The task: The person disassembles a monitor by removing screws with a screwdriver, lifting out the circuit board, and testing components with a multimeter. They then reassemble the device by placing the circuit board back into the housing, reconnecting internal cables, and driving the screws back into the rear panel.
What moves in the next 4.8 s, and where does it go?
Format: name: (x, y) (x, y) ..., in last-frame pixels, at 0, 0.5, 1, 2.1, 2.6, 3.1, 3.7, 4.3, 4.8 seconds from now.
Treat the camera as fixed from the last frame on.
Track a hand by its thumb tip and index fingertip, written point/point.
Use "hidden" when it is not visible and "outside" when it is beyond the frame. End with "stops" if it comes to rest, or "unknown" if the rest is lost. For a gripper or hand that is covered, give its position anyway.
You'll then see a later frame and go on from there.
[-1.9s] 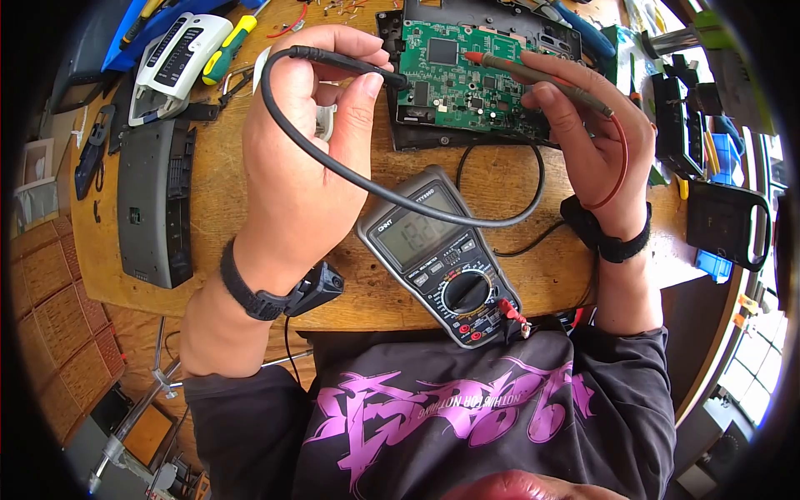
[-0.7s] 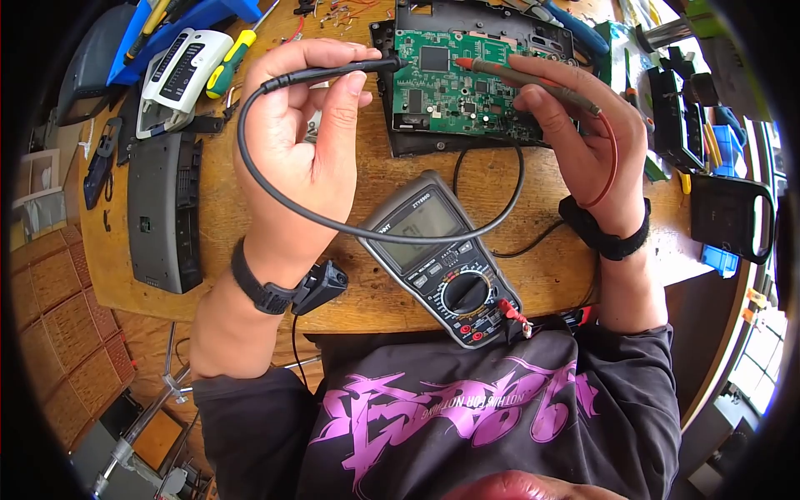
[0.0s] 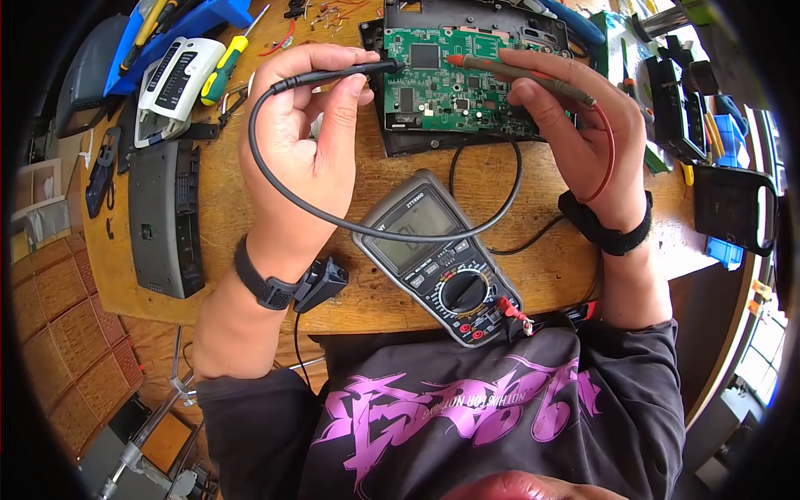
black multimeter probe: (338, 72) (338, 73) (339, 73) (333, 73) (333, 73) (333, 72) (386, 113) (428, 109) (376, 113)
red and grey multimeter probe: (525, 75) (524, 73) (525, 74) (541, 78) (538, 76) (534, 74) (522, 108) (505, 154) (456, 111)
right hand: (525, 86)/(510, 54) (524, 88)/(517, 55) (523, 87)/(518, 53) (524, 88)/(517, 55) (521, 87)/(513, 56) (521, 89)/(513, 56) (519, 118)/(509, 78) (483, 168)/(449, 123) (620, 189)/(637, 157)

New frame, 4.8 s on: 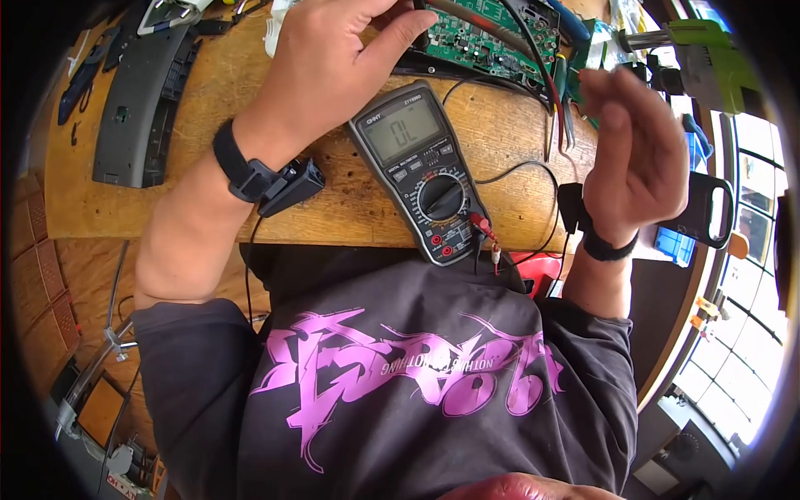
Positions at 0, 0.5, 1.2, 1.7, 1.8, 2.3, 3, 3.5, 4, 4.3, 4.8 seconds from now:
black multimeter probe: (419, 10) (416, 15) (413, 3) outside outside outside outside stops
red and grey multimeter probe: (481, 24) (480, 25) (472, 23) (465, 36) (471, 48) (543, 48) (562, 38) (533, 42) (511, 49) stops
left hand: (424, 13)/outside (420, 13)/outside (416, 13)/outside (409, 18)/outside (411, 26)/outside (422, 26)/outside outside outside outside stops
right hand: (598, 98)/(612, 70) (513, 176)/(507, 168) (470, 205)/(469, 187) (548, 49)/(541, 20) (501, 59)/(479, 7) (508, 35)/(509, 8) (574, 48)/(552, 16) (545, 56)/(536, 30) (528, 65)/(509, 34) (525, 64)/(505, 33) (522, 62)/(503, 32)

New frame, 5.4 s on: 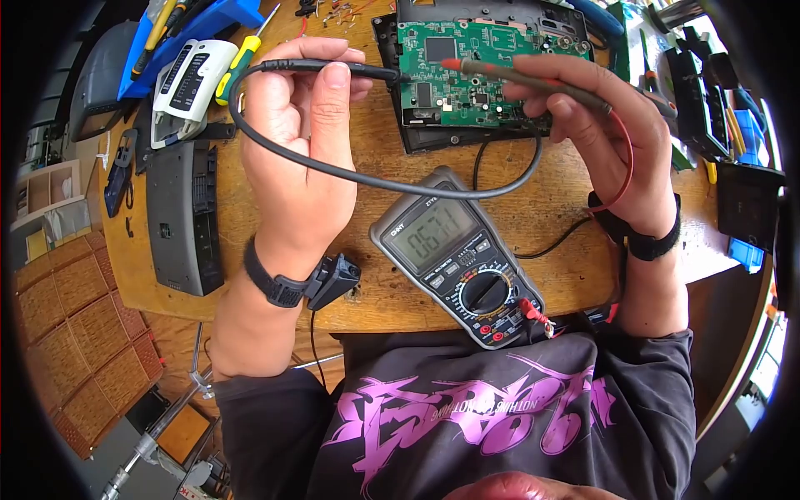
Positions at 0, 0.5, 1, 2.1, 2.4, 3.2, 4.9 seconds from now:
red and grey multimeter probe: (530, 80) (505, 66) (498, 65) (501, 64) (506, 51) (501, 53) (499, 55)
right hand: (554, 100)/(518, 61) (528, 83)/(491, 38) (524, 83)/(487, 39) (522, 88)/(503, 47) (528, 78)/(509, 36) (520, 77)/(503, 34) (521, 75)/(490, 35)

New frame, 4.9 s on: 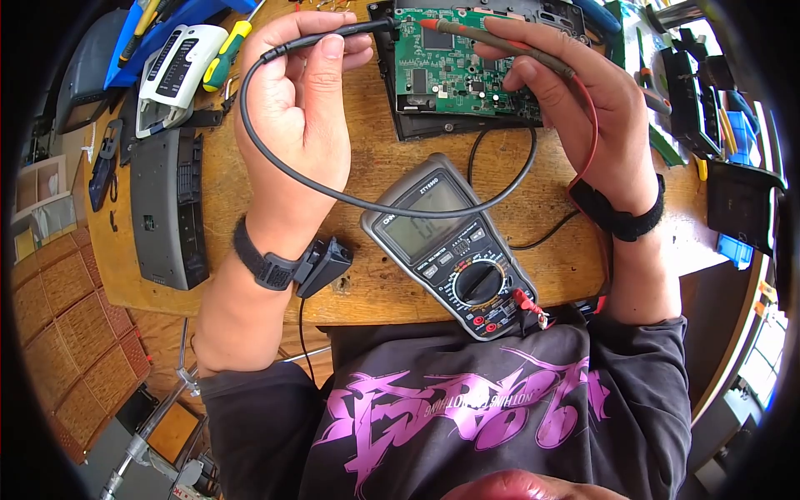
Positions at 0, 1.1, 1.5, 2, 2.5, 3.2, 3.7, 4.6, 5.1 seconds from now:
black multimeter probe: (329, 35) hidden hidden (357, 28) (380, 28) (379, 31) (382, 29) (385, 35) (387, 39)
red and grey multimeter probe: (501, 44) (540, 40) (536, 40) (534, 40) (537, 44) (538, 43) (539, 43) (584, 56) (565, 62)
right hand: (523, 64)/(493, 23) (557, 58)/(532, 15) (552, 58)/(528, 18) (552, 58)/(526, 19) (551, 67)/(540, 29) unknown

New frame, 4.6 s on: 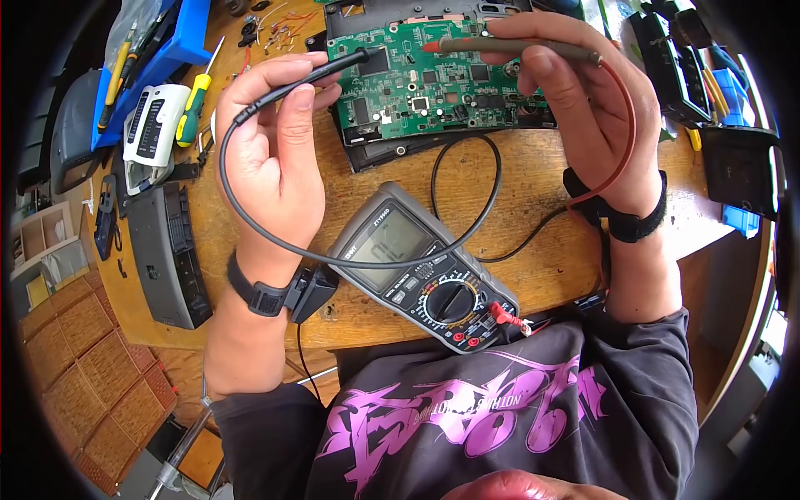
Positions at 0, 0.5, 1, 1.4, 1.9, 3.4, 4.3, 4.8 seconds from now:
black multimeter probe: (304, 81) (308, 84) (313, 84) (316, 83) (320, 81) (320, 83) (318, 83) hidden
red and grey multimeter probe: (515, 46) (494, 59) (501, 42) (496, 49) (499, 50) hidden (498, 51) (498, 51)
right hand: (531, 56)/(507, 24) (509, 64)/(479, 32) (516, 58)/(490, 24) (513, 58)/(480, 26) (513, 68)/(494, 33) unknown

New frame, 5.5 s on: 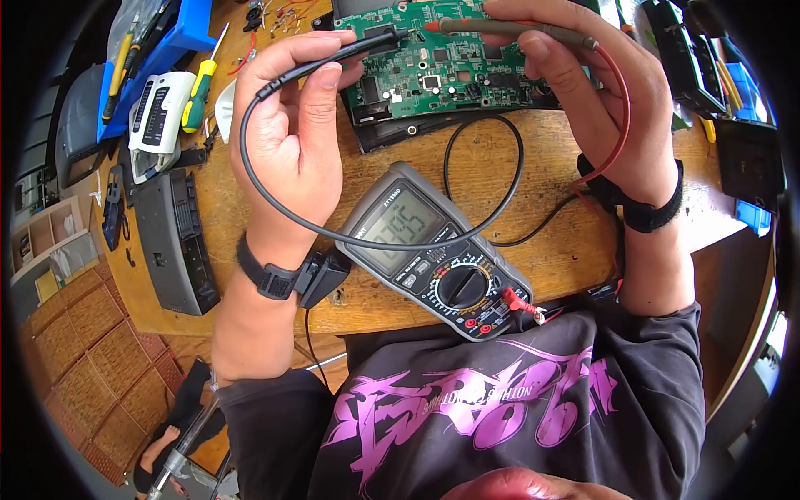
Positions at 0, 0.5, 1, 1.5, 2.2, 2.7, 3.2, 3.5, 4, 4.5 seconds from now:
black multimeter probe: hidden (328, 58) (328, 60) (363, 64) (370, 67) (372, 66) (374, 66) (375, 66) (374, 67) hidden
red and grey multimeter probe: (514, 27) (588, 6) (580, 0) (569, 17) (554, 22) stops
right hand: (529, 46)/(510, 10) (561, 17)/outside outside (576, 16)/(562, 2) (560, 26)/(547, 8) (563, 20)/(549, 2) (559, 15)/outside (559, 16)/outside (554, 22)/(543, 2) (555, 24)/(541, 4)

